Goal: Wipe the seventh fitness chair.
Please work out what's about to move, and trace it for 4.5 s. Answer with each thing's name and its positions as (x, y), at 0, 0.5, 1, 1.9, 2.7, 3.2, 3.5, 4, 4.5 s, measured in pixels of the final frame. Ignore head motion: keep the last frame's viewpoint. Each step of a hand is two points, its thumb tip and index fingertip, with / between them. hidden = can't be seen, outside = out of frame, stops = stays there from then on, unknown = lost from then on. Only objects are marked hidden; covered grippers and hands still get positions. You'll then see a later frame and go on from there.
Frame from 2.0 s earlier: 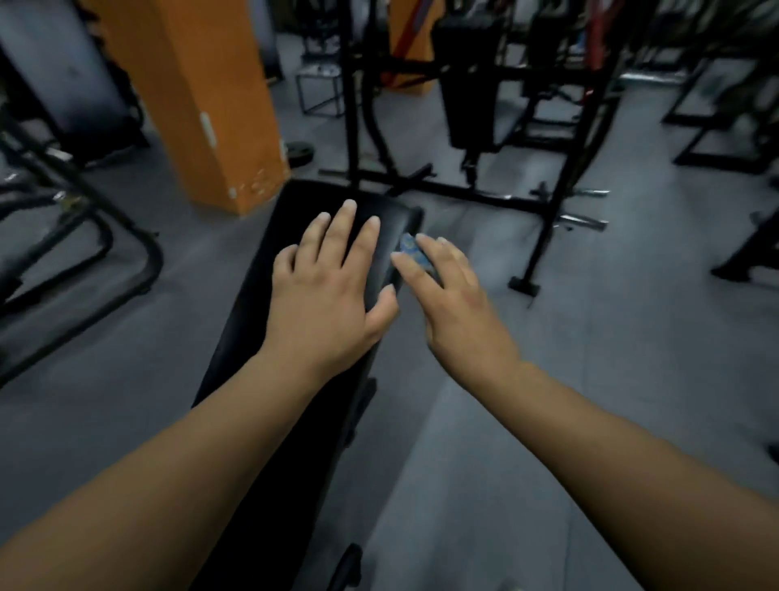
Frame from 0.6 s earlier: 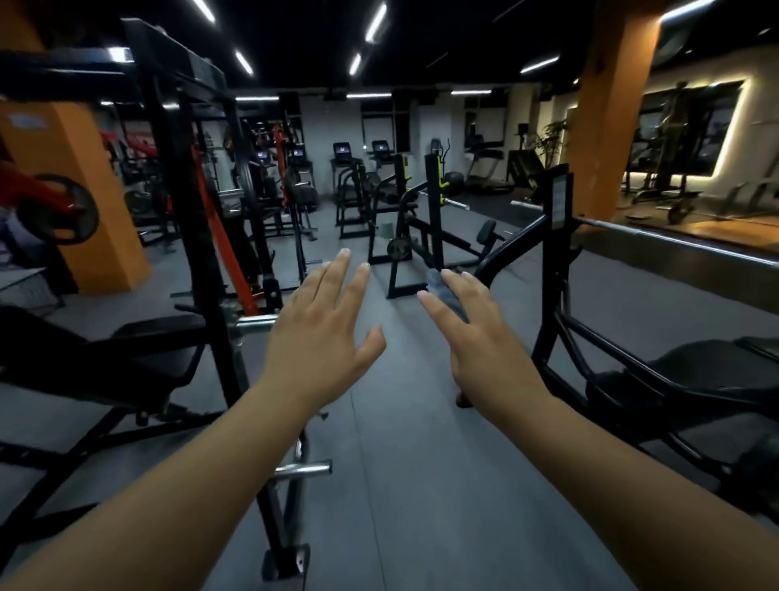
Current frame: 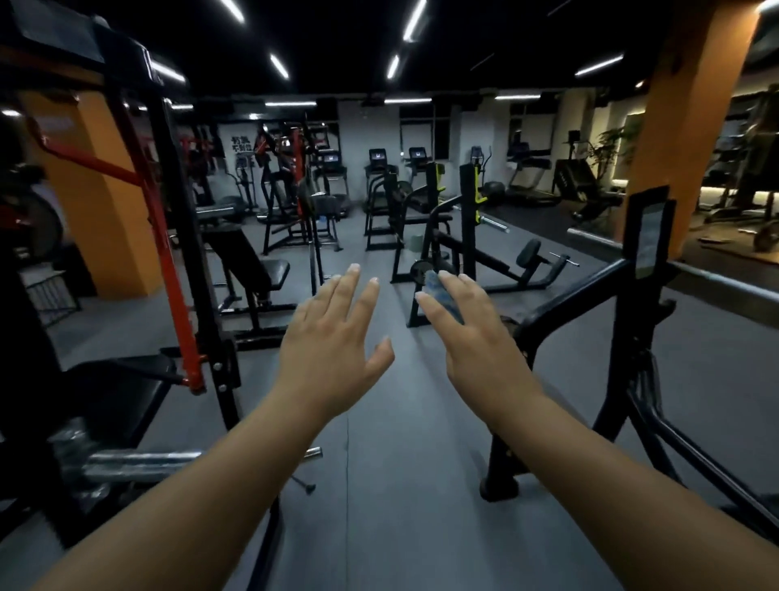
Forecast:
blue-grey cleaning cloth: (439, 292) (389, 232) (365, 213) (283, 204) (166, 217) (101, 231) (95, 251) (79, 303) (57, 359)
left hand: (387, 337)/(367, 281) (359, 251)/(350, 227) (349, 225)/(340, 211) (278, 209)/(267, 203) (171, 220)/(154, 215) (120, 235)/(103, 233) (119, 253)/(107, 253) (118, 299)/(110, 304) (92, 352)/(86, 363)
right hand: (461, 338)/(430, 296) (402, 255)/(383, 234) (375, 229)/(361, 215) (290, 213)/(281, 204) (176, 226)/(167, 218) (112, 241)/(105, 232) (106, 261)/(101, 250) (88, 307)/(84, 302) (68, 359)/(63, 358)

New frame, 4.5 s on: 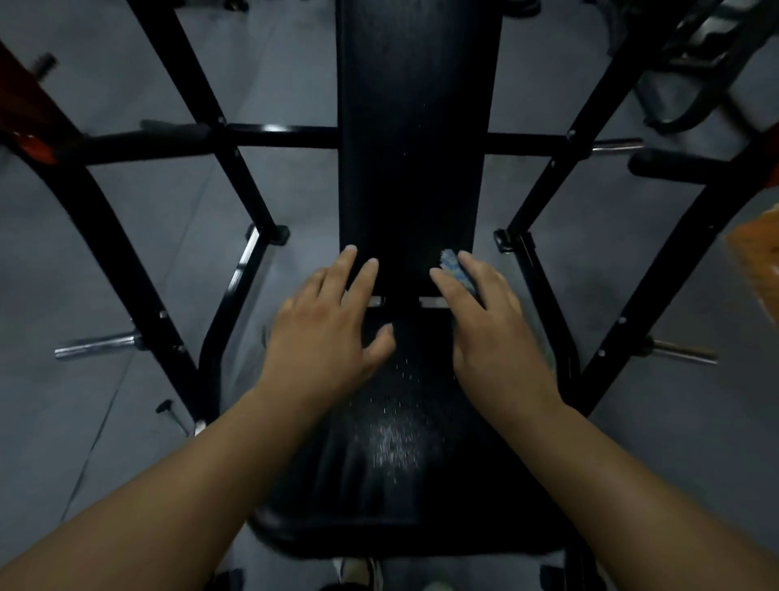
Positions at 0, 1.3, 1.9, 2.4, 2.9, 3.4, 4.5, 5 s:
blue-grey cleaning cloth: (456, 271) hidden hidden hidden outside hidden outside outside
left hand: (388, 324)/(364, 264) outside outside outside outside outside outside outside
right hand: (463, 325)/(439, 270) outside outside outside outside outside outside outside

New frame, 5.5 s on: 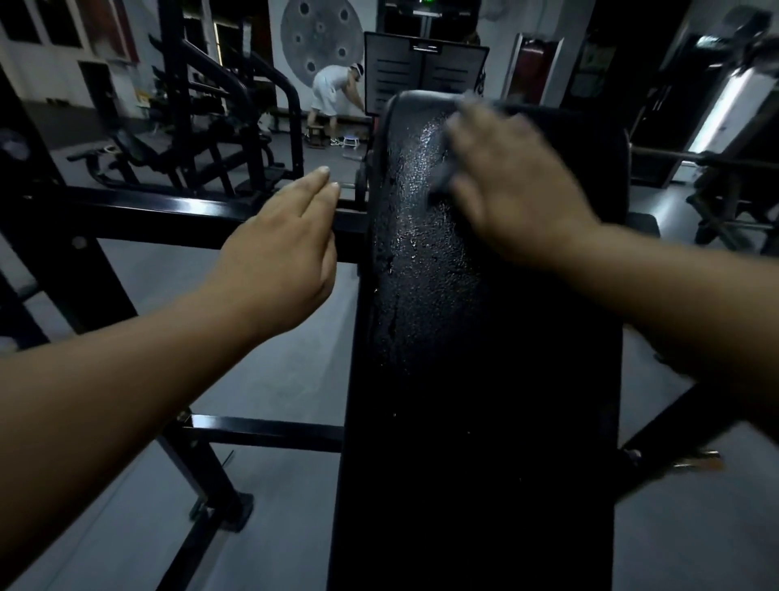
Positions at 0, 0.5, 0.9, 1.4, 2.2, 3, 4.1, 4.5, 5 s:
blue-grey cleaning cloth: (448, 174) (441, 268) (435, 346) (427, 450) (584, 393) (550, 431) (530, 522) (456, 492) (475, 473)
left hand: (327, 230)/(328, 178) (331, 249)/(334, 196) (313, 276)/(332, 208) (377, 295)/(378, 236) (417, 355)/(406, 288) (413, 353)/(402, 285) (394, 447)/(394, 378) (356, 540)/(358, 456) outside/(358, 484)
right hand: (452, 171)/(462, 115) (380, 191)/(403, 133) (343, 319)/(360, 258) (431, 453)/(420, 386) (579, 397)/(605, 335) (547, 445)/(552, 424) (502, 562)/(525, 491) (440, 541)/(454, 464) (457, 534)/(469, 454)

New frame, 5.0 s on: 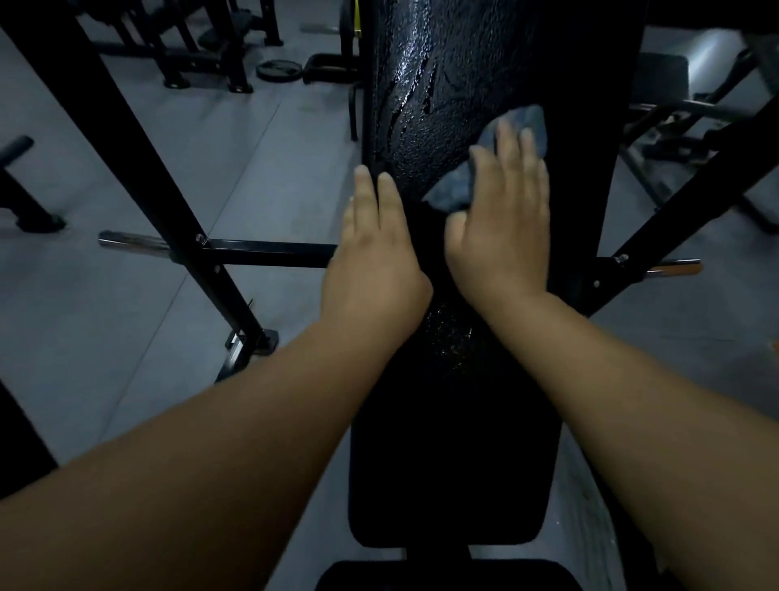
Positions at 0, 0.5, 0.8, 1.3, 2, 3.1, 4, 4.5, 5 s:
blue-grey cleaning cloth: (487, 165) (422, 134) (491, 184) (517, 266) (561, 269) (536, 379) (542, 327) (470, 402) (431, 416)
left hand: (397, 264)/(382, 171) (360, 249)/(352, 154) (373, 284)/(365, 175) (377, 317)/(404, 220) (349, 341)/(396, 298) (426, 466)/(410, 392) (451, 467)/(409, 387) (451, 481)/(408, 396) (429, 492)/(377, 405)
right hand: (469, 217)/(482, 154) (387, 211)/(394, 141) (466, 251)/(468, 187) (450, 284)/(449, 213) (513, 305)/(498, 258) (511, 417)/(477, 372) (464, 343)/(510, 277) (424, 445)/(425, 395) (422, 452)/(405, 399)

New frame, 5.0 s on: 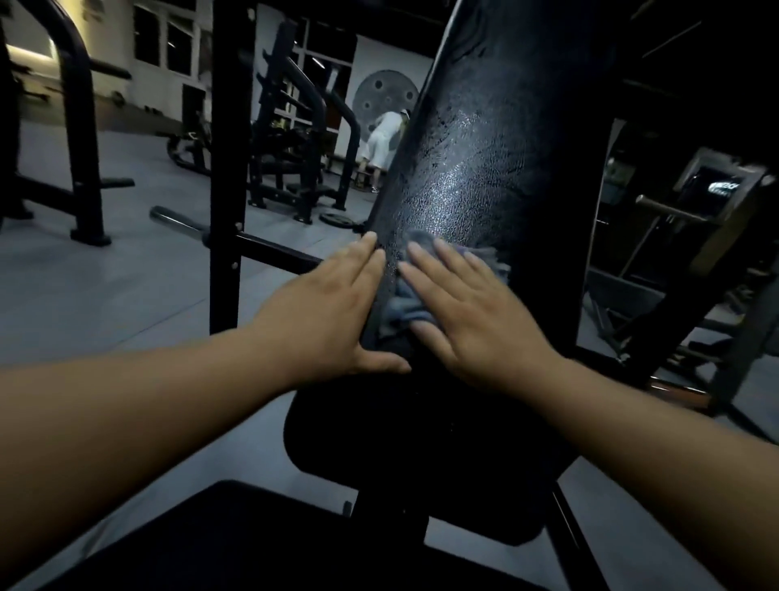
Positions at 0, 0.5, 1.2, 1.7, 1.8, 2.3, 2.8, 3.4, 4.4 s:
blue-grey cleaning cloth: (432, 283) (474, 238) (507, 381) (424, 340) (378, 398) (419, 346) (413, 362) outside outside
left hand: (411, 360)/(383, 237) (414, 344)/(369, 233) (416, 382)/(386, 261) (329, 466)/(361, 341) (328, 471)/(350, 337) (352, 549)/(399, 418) (345, 498)/(390, 394) outside/(343, 500) outside/(344, 545)
right hand: (412, 323)/(408, 268) (464, 252)/(456, 207) (487, 422)/(472, 367) (380, 382)/(375, 331) (343, 462)/(321, 411) (384, 405)/(374, 359) (379, 415)/(358, 375) outside/(414, 575) outside

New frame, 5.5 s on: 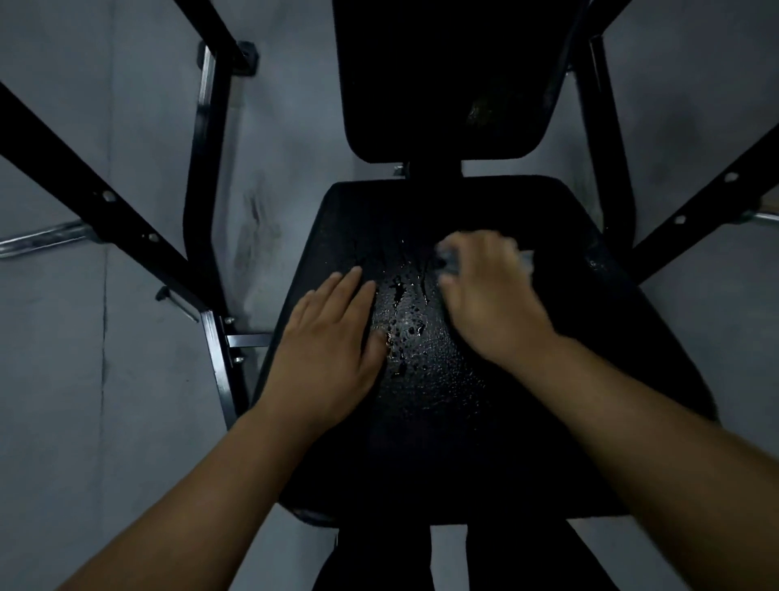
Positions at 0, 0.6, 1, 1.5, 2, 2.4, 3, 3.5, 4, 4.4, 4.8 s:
blue-grey cleaning cloth: (484, 260) (397, 258) (382, 262) (368, 279) (391, 206) (359, 222) (427, 310) (395, 339) (399, 442) (524, 436) (571, 402)
left hand: (380, 327)/(369, 282) (360, 293)/(350, 245) (377, 238)/(367, 208) (344, 249)/(344, 233) (317, 263)/(316, 236) (281, 301)/(282, 265) (288, 316)/(300, 273) (283, 333)/(303, 282) (304, 412)/(310, 359) (429, 438)/(410, 380) (476, 426)/(458, 367)
right hand: (447, 276)/(450, 248) (394, 265)/(388, 233) (357, 255)/(374, 225) (368, 244)/(371, 223) (337, 213)/(354, 179) (295, 243)/(315, 197) (378, 326)/(383, 270) (323, 371)/(345, 307) (343, 509)/(338, 422) (469, 476)/(454, 398) (492, 440)/(485, 379)

